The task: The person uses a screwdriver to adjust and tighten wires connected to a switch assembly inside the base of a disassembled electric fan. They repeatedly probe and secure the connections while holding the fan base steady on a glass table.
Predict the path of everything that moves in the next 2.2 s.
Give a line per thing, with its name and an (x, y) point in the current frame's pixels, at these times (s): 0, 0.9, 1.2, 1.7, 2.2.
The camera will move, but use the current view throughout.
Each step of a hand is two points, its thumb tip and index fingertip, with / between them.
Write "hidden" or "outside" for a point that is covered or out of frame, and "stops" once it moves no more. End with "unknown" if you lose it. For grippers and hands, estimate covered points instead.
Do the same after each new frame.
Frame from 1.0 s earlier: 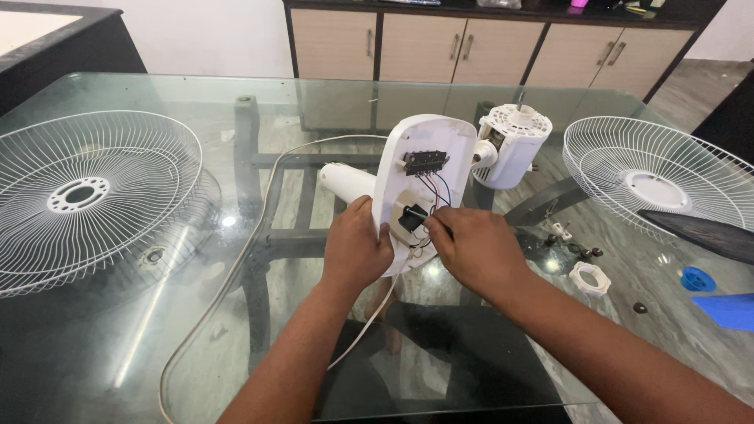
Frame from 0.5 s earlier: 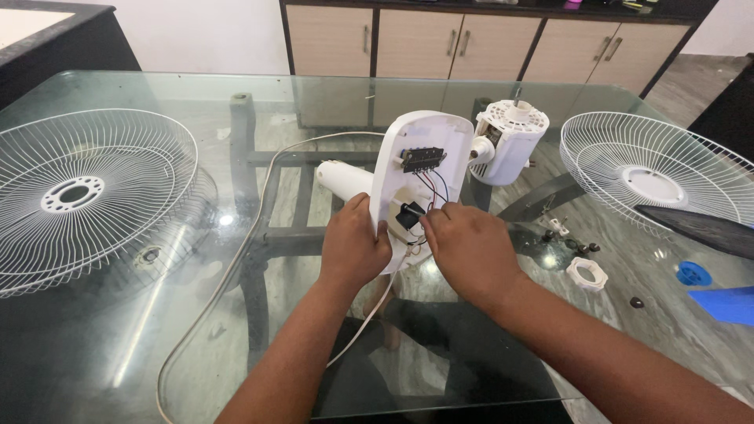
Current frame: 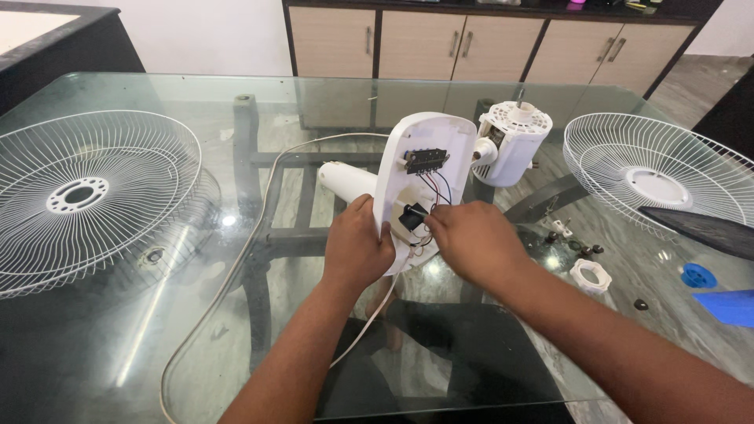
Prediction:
green-handled screwdriver: (428, 218) (437, 230) (444, 231) stops
right hand: (429, 224)/(439, 235) (433, 232)/(438, 227) (438, 234)/(441, 220) stops

